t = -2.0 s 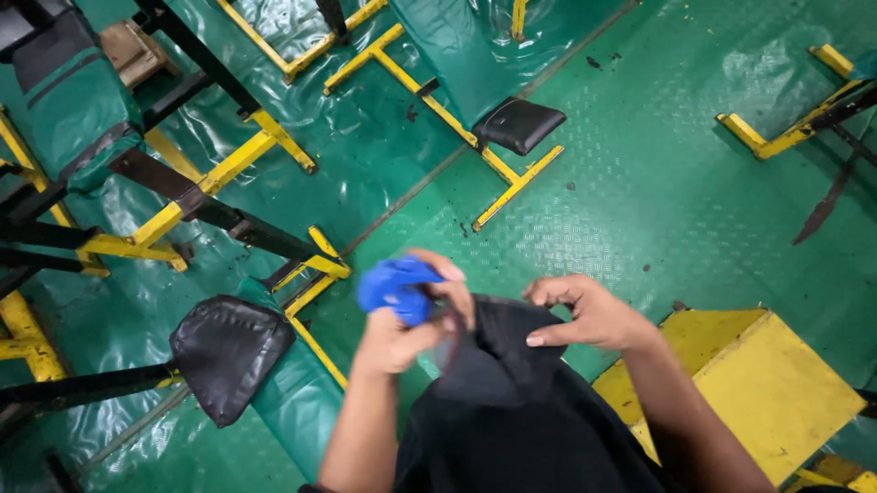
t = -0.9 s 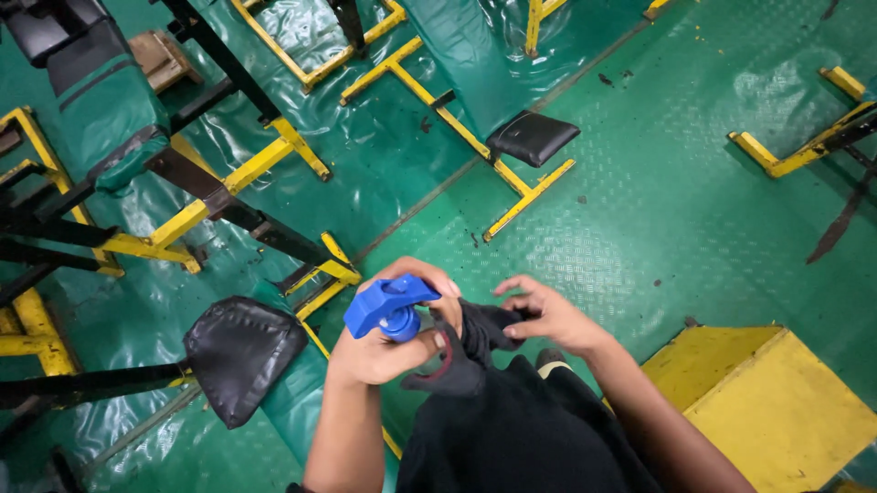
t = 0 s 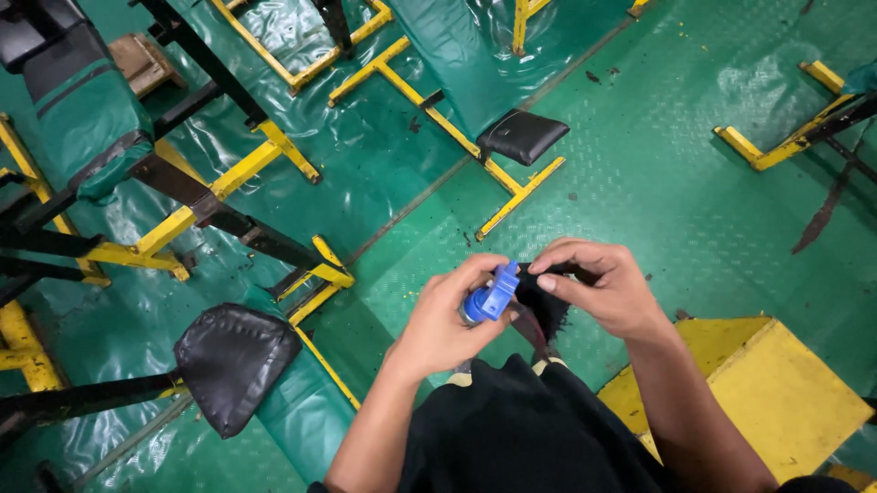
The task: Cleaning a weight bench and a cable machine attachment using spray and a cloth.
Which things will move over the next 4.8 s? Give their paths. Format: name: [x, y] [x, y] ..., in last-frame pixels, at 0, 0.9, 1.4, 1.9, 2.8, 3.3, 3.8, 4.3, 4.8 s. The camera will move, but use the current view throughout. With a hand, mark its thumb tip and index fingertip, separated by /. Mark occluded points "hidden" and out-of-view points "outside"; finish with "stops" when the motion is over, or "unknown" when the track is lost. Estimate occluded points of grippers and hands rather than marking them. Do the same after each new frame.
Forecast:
clear spray bottle with blue nozzle: [485, 301] [472, 294] [448, 288] [471, 308] [348, 348] [248, 356] [254, 372] [229, 397] [225, 399]
dark striped cloth: [539, 304] [541, 299] [530, 283] [558, 311] [477, 258] [415, 272] [317, 302] [315, 276] [305, 286]
left hand: [512, 317]/[508, 263] [508, 323]/[487, 261] [460, 291]/[457, 245] [486, 301]/[480, 256] [341, 305]/[320, 294] [261, 310]/[255, 317] [281, 329]/[278, 326] [253, 350]/[250, 337] [246, 352]/[247, 348]
right hand: [543, 286]/[537, 272] [584, 288]/[582, 271] [571, 270]/[572, 252] [612, 291]/[609, 286] [459, 269]/[435, 257] [375, 295]/[359, 276] [312, 307]/[307, 296] [318, 294]/[308, 278] [306, 296]/[311, 292]

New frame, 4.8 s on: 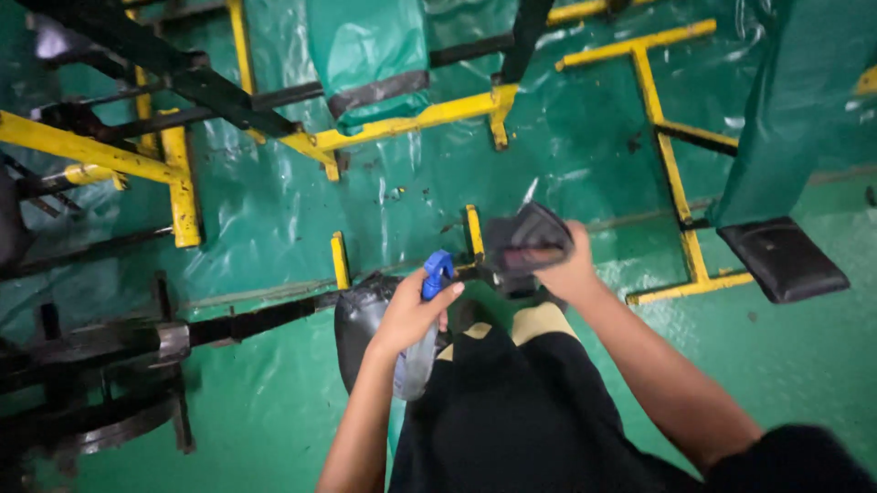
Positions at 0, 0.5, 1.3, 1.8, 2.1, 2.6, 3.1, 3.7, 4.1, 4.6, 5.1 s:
clear spray bottle with blue nozzle: [423, 329] [431, 324] [433, 320] [432, 322] [427, 324] [428, 328] [435, 324] [438, 324] [437, 317] [512, 277] [569, 258]
dark striped cloth: [528, 248] [515, 259] [570, 283] [536, 237] [550, 234] [552, 234] [573, 283] [644, 217] [539, 222] [561, 188] [569, 171]
left hand: [458, 295]/[453, 287] [466, 288]/[458, 283] [465, 280]/[461, 271] [464, 281]/[459, 273] [457, 285]/[453, 276] [456, 284]/[454, 274] [465, 282]/[464, 273] [467, 282]/[463, 276] [463, 274]/[461, 265] [514, 227]/[504, 226] [558, 209]/[548, 211]
right hand: [525, 259]/[532, 258] [509, 273]/[506, 261] [585, 291]/[602, 259] [537, 249]/[548, 222] [544, 259]/[532, 239] [541, 247]/[542, 229] [556, 300]/[543, 286] [623, 228]/[632, 208] [547, 221]/[546, 213] [555, 195]/[543, 203] [582, 156]/[549, 181]

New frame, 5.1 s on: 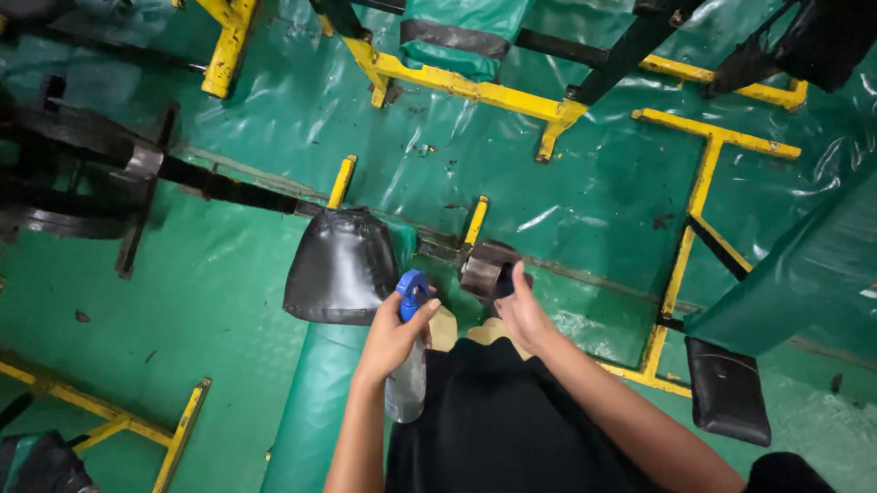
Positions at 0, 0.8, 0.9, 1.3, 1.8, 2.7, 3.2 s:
clear spray bottle with blue nozzle: [408, 348] [389, 261] [392, 251] [433, 257] [538, 348] [417, 427] [406, 478]
dark striped cloth: [499, 268] [526, 285] [541, 284] [557, 286] [629, 326] [504, 444] outside
left hand: [434, 304]/[433, 295] [430, 235]/[435, 227] [436, 231]/[437, 224] [467, 274]/[457, 233] [580, 362]/[561, 342] [464, 454]/[470, 383] outside
right hand: [517, 267]/[480, 262] [561, 265]/[524, 258] [591, 267]/[547, 251] [648, 275]/[567, 250] [725, 307]/[635, 268] [499, 424]/[504, 390] outside

